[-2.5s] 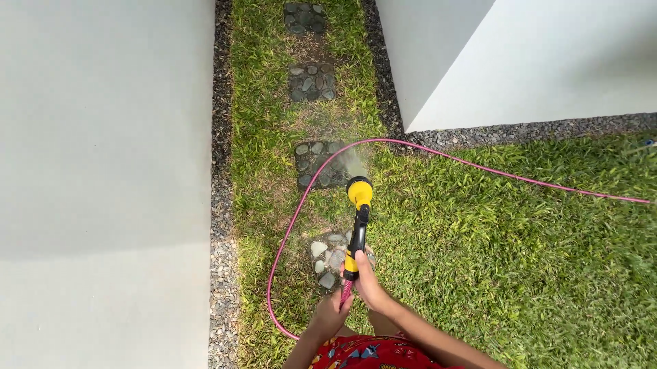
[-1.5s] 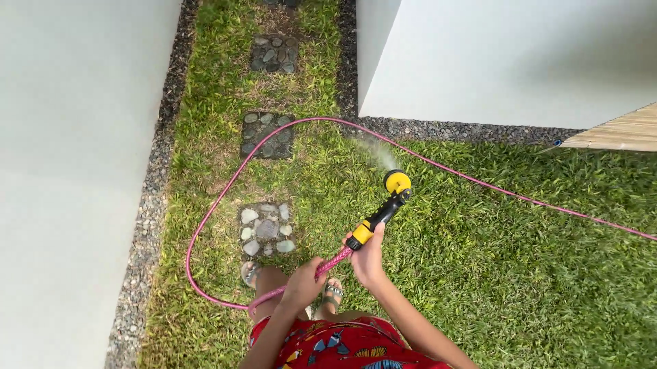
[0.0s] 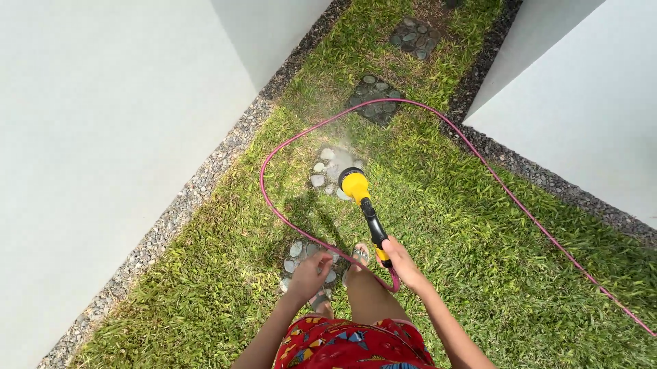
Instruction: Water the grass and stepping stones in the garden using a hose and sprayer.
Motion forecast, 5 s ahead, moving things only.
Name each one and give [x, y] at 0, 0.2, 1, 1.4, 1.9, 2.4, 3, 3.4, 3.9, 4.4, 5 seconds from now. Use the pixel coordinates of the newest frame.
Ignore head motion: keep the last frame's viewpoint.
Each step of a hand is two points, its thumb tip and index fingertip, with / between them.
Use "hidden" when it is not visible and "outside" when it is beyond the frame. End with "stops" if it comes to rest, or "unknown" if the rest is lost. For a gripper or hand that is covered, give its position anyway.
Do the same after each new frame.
yellow and black spray nozzle: [366, 209] [353, 214] [390, 188] [390, 185] [406, 195] [409, 214] [401, 179] [383, 160] [367, 158] [376, 156] [444, 175]
pink garden hose: [318, 126] [315, 127] [344, 110] [349, 102] [367, 86] [380, 81] [381, 76] [373, 77] [367, 80] [369, 80] [377, 82]
left hand: [330, 261]/[329, 258] [331, 258]/[330, 253] [368, 223]/[367, 220] [365, 216]/[363, 214] [360, 210]/[360, 208] [357, 216]/[357, 218] [353, 209]/[355, 208] [350, 206]/[351, 205] [350, 208]/[351, 206] [352, 209]/[353, 208] [357, 211]/[358, 208]
right hand: [384, 240]/[378, 249] [377, 241]/[374, 250] [411, 211]/[405, 225] [405, 210]/[401, 224] [414, 221]/[407, 231] [414, 238]/[404, 248] [404, 206]/[397, 218] [391, 186]/[385, 197] [380, 183]/[377, 196] [394, 178]/[391, 193] [446, 197]/[427, 207]

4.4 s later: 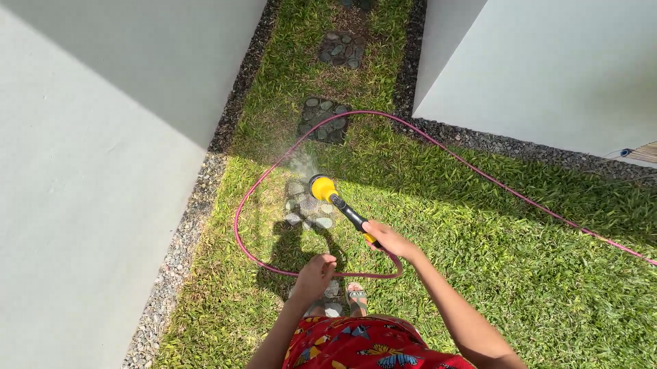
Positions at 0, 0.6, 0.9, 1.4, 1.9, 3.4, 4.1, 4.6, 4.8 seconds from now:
yellow and black spray nozzle: [340, 205] [410, 199] [420, 216] [463, 258] [495, 255] [394, 325] [215, 217] [237, 200] [241, 177]
pink garden hose: [308, 133] [317, 129] [330, 121] [367, 112] [416, 115] [543, 169] [249, 248] [228, 262] [226, 233]
left hand: [333, 266]/[334, 262] [338, 266]/[339, 260] [341, 268]/[343, 262] [342, 272]/[345, 268] [402, 252]/[403, 248] [414, 228]/[415, 232] [296, 216]/[296, 222] [282, 189]/[276, 204] [284, 168]/[275, 182]
right hand: [363, 223]/[366, 236] [419, 222]/[405, 234] [425, 242]/[415, 249] [457, 284]/[441, 287] [487, 276]/[470, 278] [378, 312]/[372, 297] [217, 196]/[231, 195] [252, 178]/[270, 189] [262, 162]/[276, 182]

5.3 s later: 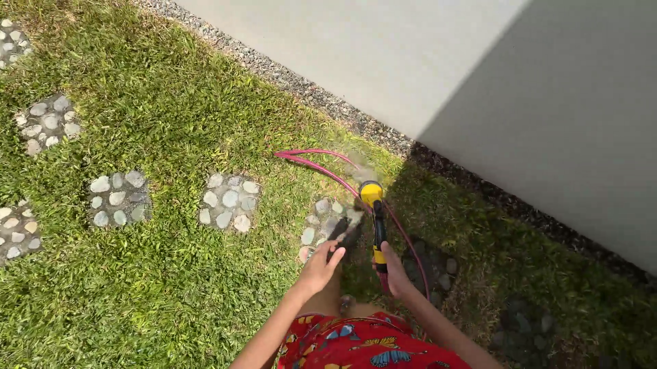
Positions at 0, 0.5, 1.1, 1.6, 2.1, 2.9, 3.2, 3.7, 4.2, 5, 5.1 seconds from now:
yellow and black spray nozzle: [378, 219] [434, 301] [389, 280] [362, 276] [349, 270] [280, 229] [260, 182] [236, 116] [182, 78] [26, 40] [1, 35]
pink garden hose: [318, 167] [359, 207] [358, 202] [334, 209] [321, 210] [318, 225] [285, 168] [276, 74] [219, 58] [108, 52] [93, 52]
left hand: [342, 249]/[335, 240] [364, 314]/[356, 300] [337, 338]/[327, 317] [299, 347]/[294, 328] [286, 351]/[281, 328] [210, 325]/[214, 309] [217, 266]/[218, 258] [197, 177]/[195, 176] [123, 156]/[125, 158] outside outside
right hand: [387, 242]/[375, 249] [439, 323]/[417, 321] [399, 309]/[381, 311] [375, 302]/[360, 305] [356, 298]/[344, 301] [299, 253]/[294, 260] [279, 206]/[281, 215] [263, 123]/[275, 134] [197, 89]/[204, 109] [43, 48]/[56, 75] [19, 44]/[34, 71]

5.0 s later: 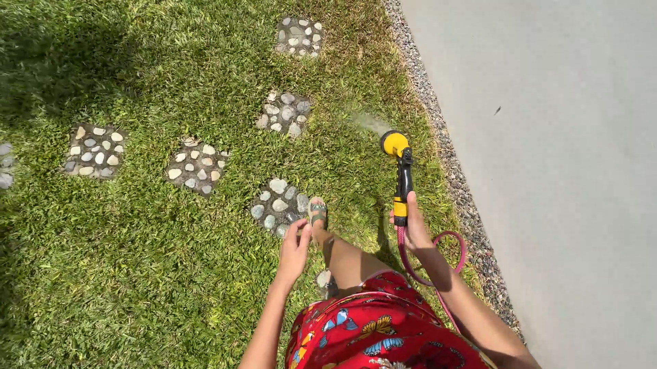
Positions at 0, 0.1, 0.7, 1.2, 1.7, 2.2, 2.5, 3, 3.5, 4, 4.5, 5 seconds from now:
yellow and black spray nozzle: [403, 172] [391, 155] [346, 65] [284, 54] outside [267, 2] outside outside outside outside outside outside
pink garden hose: [462, 244] [451, 235] [324, 146] [270, 115] [193, 67] [233, 111] [244, 102] [231, 66] outside [208, 20] [202, 17] [190, 18]
left hand: [309, 227]/[306, 219] [295, 212]/[293, 206] [235, 91]/[235, 92] [194, 57]/[200, 64] [137, 5]/[148, 13] [174, 1]/[185, 14] outside/[206, 8] [210, 3]/[218, 11] outside outside outside outside/[169, 1]
right hand: [413, 193]/[394, 201] [400, 175]/[382, 185] [350, 83]/[334, 92] [281, 68]/[276, 81] [215, 16]/[210, 30] [253, 23]/[243, 34] [241, 17]/[238, 29] [263, 11]/[257, 25] outside outside outside outside

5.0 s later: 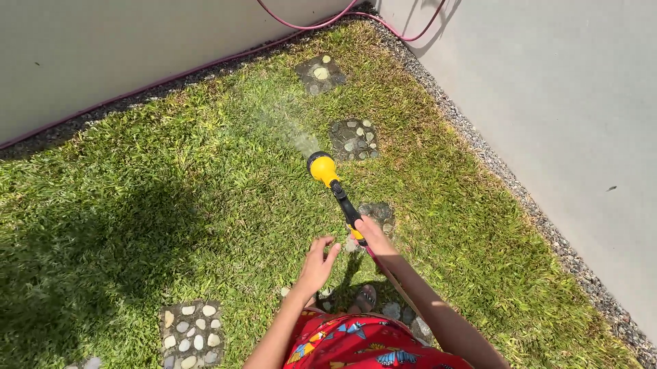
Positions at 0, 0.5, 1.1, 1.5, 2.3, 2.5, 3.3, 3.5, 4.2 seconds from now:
yellow and black spray nozzle: [339, 193] [374, 185] [471, 231] [549, 349] [512, 357] [479, 310] [452, 227] [435, 210] [407, 167]
pink garden hose: [383, 269] [399, 266] outside outside outside outside outside outside [429, 296]
left hand: [338, 245]/[332, 238] [345, 245]/[339, 237] [375, 248]/[371, 239] [410, 268]/[405, 258] [422, 284]/[419, 273] [415, 275]/[411, 265] [382, 254]/[375, 245] [372, 250]/[368, 242] [352, 242]/[346, 234]
right hand: [356, 221]/[350, 226] [385, 215]/[378, 220] [461, 261]/[446, 262] [524, 365]/[502, 352] outside/[473, 368] [463, 338]/[452, 330] [456, 259]/[436, 263] [444, 241]/[428, 244] [420, 194]/[407, 204]

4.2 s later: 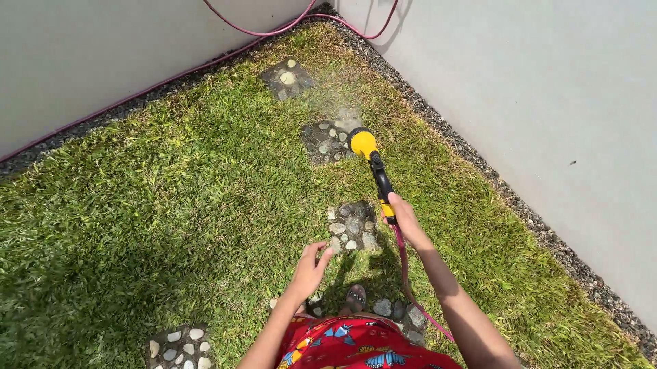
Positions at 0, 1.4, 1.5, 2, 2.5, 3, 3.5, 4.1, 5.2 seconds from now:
yellow and black spray nozzle: [377, 169] [284, 199] [281, 200] [310, 189] [351, 180] [374, 193] [418, 244] [446, 319] outside
pink garden hose: [411, 295] [365, 280] [364, 282] [361, 282] [369, 280] [378, 293] [450, 356] outside outside
left hand: [330, 250]/[325, 242] [302, 256]/[296, 250] [300, 257]/[295, 251] [299, 261]/[293, 255] [306, 259]/[301, 253] [319, 256]/[314, 249] [329, 260]/[326, 252] [327, 289]/[327, 279] outside
right hand: [391, 195]/[381, 205] [314, 218]/[308, 227] [312, 221]/[307, 230] [330, 214]/[323, 222] [363, 206]/[356, 213] [383, 221]/[371, 228] [418, 268]/[399, 271] [432, 347]/[414, 334] outside

